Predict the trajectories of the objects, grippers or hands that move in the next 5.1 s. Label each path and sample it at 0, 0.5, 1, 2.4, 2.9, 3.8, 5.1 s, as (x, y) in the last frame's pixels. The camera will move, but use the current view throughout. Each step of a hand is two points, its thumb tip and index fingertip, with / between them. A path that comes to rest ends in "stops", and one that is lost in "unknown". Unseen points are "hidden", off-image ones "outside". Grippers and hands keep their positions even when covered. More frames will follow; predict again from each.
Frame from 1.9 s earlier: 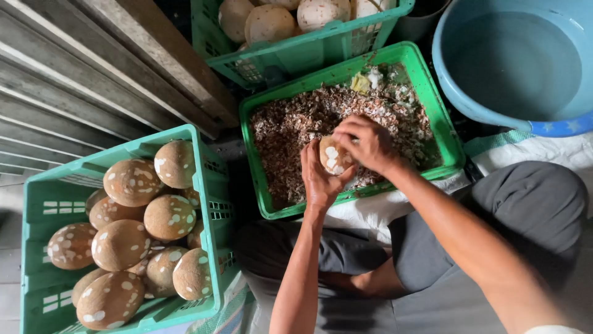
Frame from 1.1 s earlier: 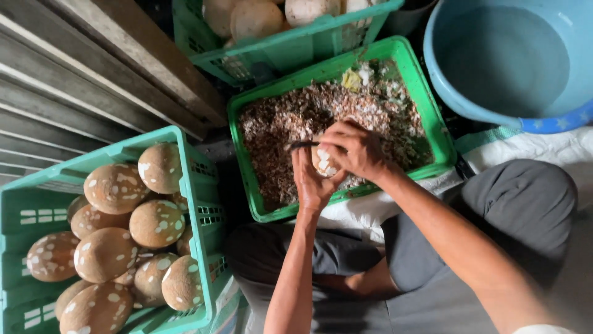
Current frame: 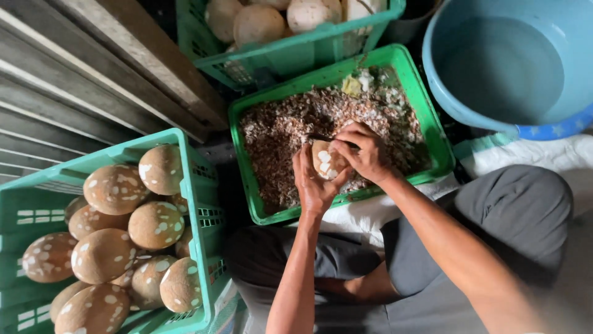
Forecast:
dark metal peeling knife: (324, 138) (333, 132) (338, 135) (330, 144) (321, 138) (308, 152) (309, 142)
right hand: (333, 143)/(335, 141) (335, 137)/(335, 141) (335, 140)/(336, 141) (331, 144)/(329, 146) (329, 144)/(331, 144) (319, 153)/(320, 153) (327, 146)/(325, 145)

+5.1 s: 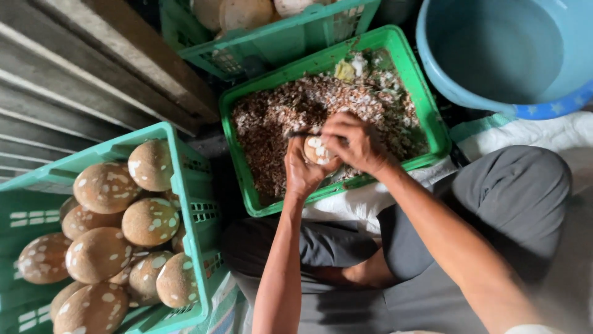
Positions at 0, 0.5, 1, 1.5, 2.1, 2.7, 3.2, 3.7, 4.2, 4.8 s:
dark metal peeling knife: (306, 134) (325, 125) (337, 123) (296, 136) (316, 128) (316, 128) (337, 125) (331, 126) (315, 130) (323, 126)
left hand: (342, 163)/(312, 131) (346, 165)/(314, 129) (345, 174)/(316, 113) (346, 165)/(310, 124) (344, 166)/(309, 129) (342, 161)/(306, 126) (343, 159)/(305, 128) (348, 167)/(317, 124) (345, 164)/(313, 126) (347, 162)/(314, 128)
right hand: (324, 137)/(322, 136) (328, 129)/(331, 133) (333, 123)/(332, 125) (312, 143)/(315, 138) (327, 136)/(329, 133) (323, 136)/(324, 137) (335, 126)/(333, 128) (331, 129)/(331, 129) (321, 136)/(322, 135) (333, 130)/(332, 130)

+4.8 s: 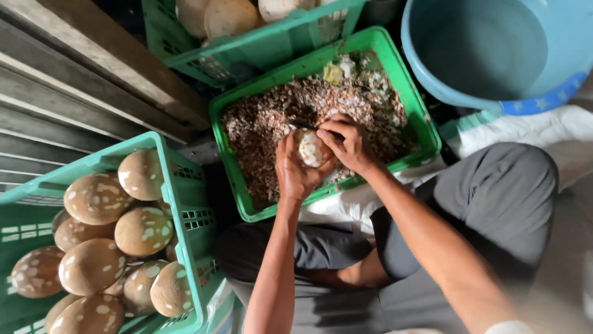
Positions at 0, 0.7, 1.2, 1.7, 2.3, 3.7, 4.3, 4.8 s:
dark metal peeling knife: (309, 127) (291, 139) (296, 141) (322, 119) (298, 136) (304, 123) (308, 125) (320, 121)
left hand: (336, 163)/(300, 129) (331, 155)/(295, 120) (334, 165)/(303, 121) (336, 160)/(296, 123) (334, 163)/(304, 119) (336, 157)/(301, 122) (338, 156)/(301, 123) (336, 170)/(300, 112)
right hand: (319, 131)/(319, 131) (306, 141)/(307, 141) (310, 144)/(310, 141) (327, 126)/(325, 127) (308, 140)/(308, 141) (312, 129)/(314, 127) (319, 131)/(319, 130) (323, 122)/(321, 123)

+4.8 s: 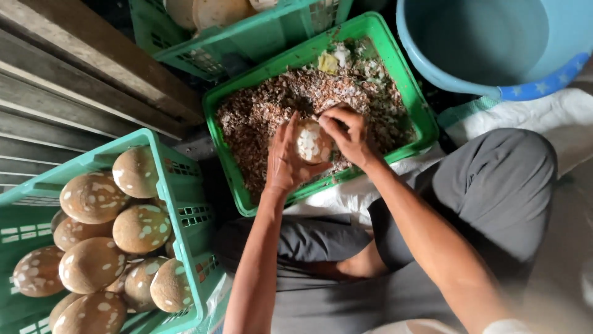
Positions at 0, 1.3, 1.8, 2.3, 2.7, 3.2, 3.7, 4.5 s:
dark metal peeling knife: (317, 117) hidden (295, 131) (316, 115) (291, 135) (315, 122) (315, 113) (309, 111)
left hand: (334, 166)/(297, 109) (328, 155)/(292, 119) (335, 155)/(307, 109) (334, 152)/(302, 113) (333, 148)/(301, 113) (343, 156)/(302, 107) (340, 151)/(305, 112) (342, 147)/(305, 113)
right hand: (320, 118)/(318, 119) (308, 139)/(306, 138) (314, 134)/(311, 133) (319, 121)/(319, 119) (306, 138)/(306, 134) (322, 129)/(321, 127) (317, 115)/(317, 115) (320, 117)/(320, 115)

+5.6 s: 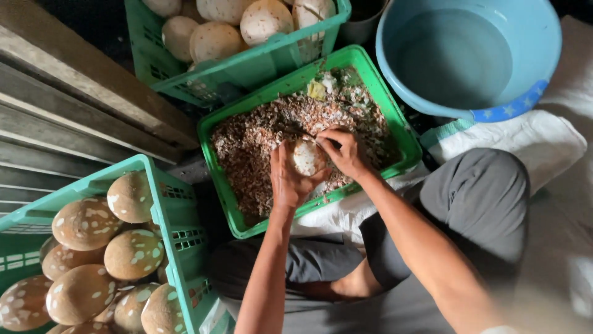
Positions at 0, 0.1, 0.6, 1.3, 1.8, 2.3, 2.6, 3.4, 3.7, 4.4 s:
dark metal peeling knife: (313, 136) (317, 126) (290, 150) (320, 139) (309, 134) (320, 139) (309, 142) (314, 130) (307, 130) (309, 128)
right hand: (315, 139)/(314, 139) (324, 135)/(321, 135) (304, 153)/(304, 152) (322, 144)/(322, 144) (307, 135)/(307, 138) (330, 148)/(326, 138) (309, 147)/(307, 145) (319, 136)/(318, 135) (310, 130)/(311, 136) (309, 129)/(307, 125)

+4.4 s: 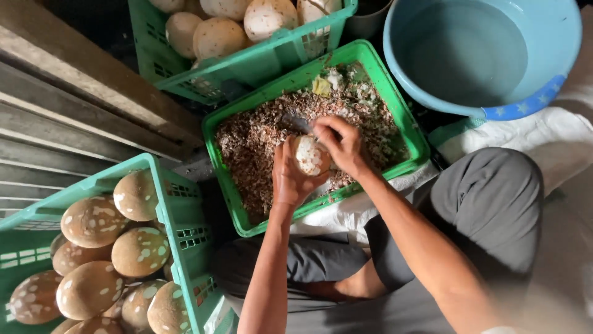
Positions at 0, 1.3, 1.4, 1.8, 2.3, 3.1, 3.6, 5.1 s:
dark metal peeling knife: (312, 127) (288, 158) (293, 143) (292, 142) (293, 150) (301, 140) (305, 141) (308, 130)
right hand: (312, 128)/(310, 124) (302, 160)/(301, 159) (310, 148)/(307, 145) (305, 147)/(305, 147) (306, 154)/(306, 155) (302, 142)/(302, 142) (304, 144)/(305, 146) (313, 133)/(312, 136)

